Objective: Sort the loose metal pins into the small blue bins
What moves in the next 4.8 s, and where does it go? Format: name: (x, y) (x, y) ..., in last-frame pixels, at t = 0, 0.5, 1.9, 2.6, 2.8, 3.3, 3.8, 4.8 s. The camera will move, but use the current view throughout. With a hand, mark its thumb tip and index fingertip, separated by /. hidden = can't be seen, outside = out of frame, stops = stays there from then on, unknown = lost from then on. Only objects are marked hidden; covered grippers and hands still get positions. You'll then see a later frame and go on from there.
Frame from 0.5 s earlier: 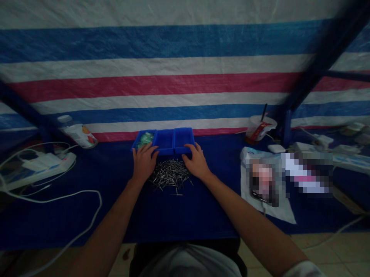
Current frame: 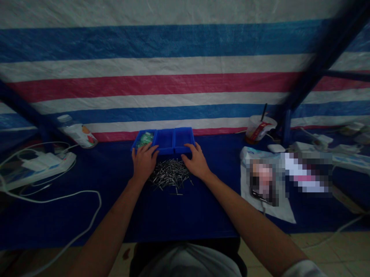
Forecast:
small blue plastic bin: (145, 141) (145, 140) (140, 142) (171, 145) (186, 147) (190, 148) (189, 148) (172, 150)
bunch of small green plastic packets: (146, 139) (147, 138) (141, 140) (171, 144) (185, 147) (189, 148) (182, 152) (161, 167)
left hand: (158, 151)/(158, 146) (158, 149)/(155, 142) (146, 151)/(141, 148) (170, 164)/(166, 158) (185, 172)/(182, 161) (172, 198)/(169, 162) (174, 193)/(166, 158) (168, 175)/(151, 151)
right hand: (183, 155)/(184, 144) (183, 155)/(191, 137) (166, 165)/(170, 154) (184, 146)/(194, 137) (195, 145)/(203, 136) (194, 150)/(211, 135) (185, 156)/(203, 136) (178, 168)/(180, 144)

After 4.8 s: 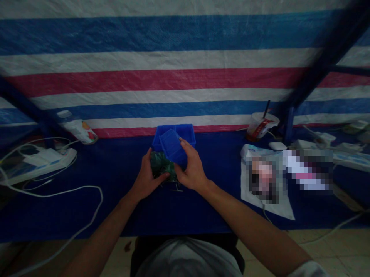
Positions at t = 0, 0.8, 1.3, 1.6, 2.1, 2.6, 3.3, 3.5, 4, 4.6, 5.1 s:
small blue plastic bin: (173, 146) (170, 149) (175, 145) (175, 144) (186, 137) (160, 125) (138, 137) (142, 138) (146, 139) stops
bunch of small green plastic packets: (162, 164) (162, 169) (168, 167) (168, 166) (168, 165) (172, 164) stops
left hand: (168, 172)/(152, 148) (169, 173)/(160, 151) (169, 173)/(161, 152) (169, 172)/(162, 153) (169, 174)/(155, 149) (158, 144)/(152, 143) (141, 144)/(135, 144) (143, 146)/(137, 145) (146, 148)/(141, 146) (145, 145)/(140, 141) (137, 141)/(133, 137)
right hand: (178, 165)/(181, 141) (180, 168)/(171, 147) (181, 165)/(180, 142) (182, 162)/(185, 139) (184, 151)/(199, 127) (194, 140)/(196, 130) (191, 157)/(192, 158) (187, 157)/(187, 158) (191, 146)/(196, 134) (190, 147)/(194, 135) (270, 194)/(276, 183)

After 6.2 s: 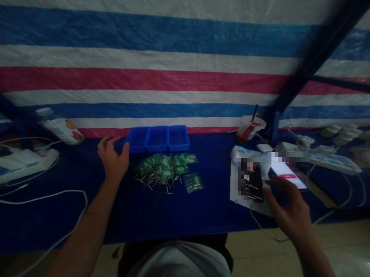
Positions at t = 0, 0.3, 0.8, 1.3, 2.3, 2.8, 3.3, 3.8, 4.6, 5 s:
left hand: (127, 142)/(121, 137) (127, 143)/(121, 137) (127, 143)/(122, 138) (127, 143)/(123, 138) (128, 143)/(123, 139) (129, 144)/(124, 139) (130, 144)/(125, 139) (129, 144)/(124, 140) (131, 144)/(126, 135) (140, 148)/(138, 140)
right hand: (263, 187)/(267, 178) (251, 184)/(255, 168) (256, 184)/(259, 168) (255, 185)/(255, 169) (265, 183)/(261, 170) (265, 183)/(262, 167) (265, 182)/(261, 167) (265, 183)/(262, 169) (195, 185)/(190, 179) (198, 181)/(193, 176)

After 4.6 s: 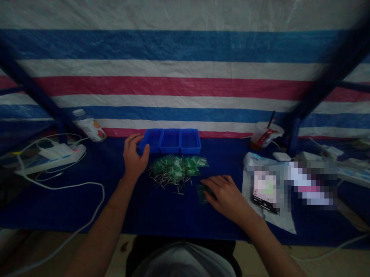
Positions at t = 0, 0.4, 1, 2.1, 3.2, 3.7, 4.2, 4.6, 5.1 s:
small green zip bag: (204, 193) (205, 189) (176, 148) (174, 154) (171, 159) (169, 160) (164, 154) (155, 149) (168, 149)
left hand: (147, 145)/(144, 137) (155, 149)/(154, 142) (182, 151)/(182, 149) (175, 153)/(172, 164) (170, 160)/(171, 162) (169, 160)/(170, 161) (164, 155)/(165, 155) (158, 151)/(158, 152) (164, 149)/(164, 146)
right hand: (206, 189)/(201, 183) (209, 185)/(204, 180) (181, 144)/(181, 142) (175, 158)/(176, 167) (174, 162)/(175, 167) (173, 163)/(174, 169) (177, 156)/(179, 145) (224, 165)/(227, 168) (192, 159)/(192, 155)

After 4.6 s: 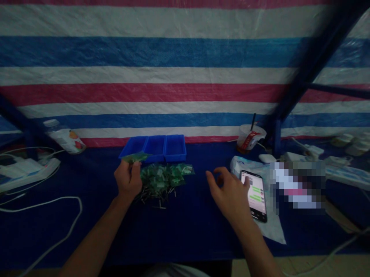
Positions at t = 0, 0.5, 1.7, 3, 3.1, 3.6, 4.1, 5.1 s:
small green zip bag: (136, 158) (149, 158) (157, 160) (156, 161) (156, 161) (156, 162) (155, 162) (153, 164)
left hand: (137, 161)/(138, 162) (143, 159)/(144, 156) (155, 165)/(158, 159) (156, 164)/(153, 150) (156, 164)/(153, 150) (157, 164)/(152, 150) (157, 166)/(149, 148) (159, 168)/(150, 148)
right hand: (208, 173)/(212, 175) (172, 168)/(174, 164) (159, 163)/(161, 162) (159, 163)/(161, 165) (159, 163)/(160, 165) (159, 163)/(159, 161) (160, 161)/(159, 162) (157, 164)/(159, 166)

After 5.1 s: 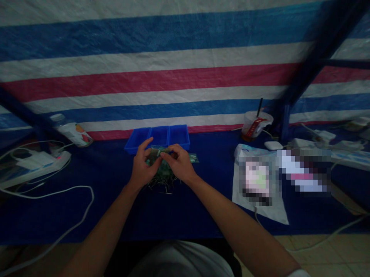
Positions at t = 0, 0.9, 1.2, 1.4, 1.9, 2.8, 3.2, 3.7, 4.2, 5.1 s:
small green zip bag: (157, 153) (157, 155) (156, 157) (154, 157) (152, 157) (150, 156) (156, 157) (163, 151) (145, 156) (140, 142)
left hand: (163, 157)/(153, 138) (163, 158)/(154, 143) (165, 160)/(153, 143) (164, 159)/(151, 142) (160, 158)/(149, 141) (158, 155)/(148, 139) (161, 157)/(158, 142) (159, 152)/(159, 152) (105, 144)/(118, 149) (148, 150)/(149, 148)
right hand: (161, 153)/(163, 155) (162, 154)/(162, 155) (161, 156)/(160, 155) (167, 154)/(165, 147) (236, 139)/(249, 134) (200, 142)/(206, 131) (163, 157)/(158, 150) (168, 148)/(168, 148) (149, 149)/(151, 153) (232, 168)/(242, 158)

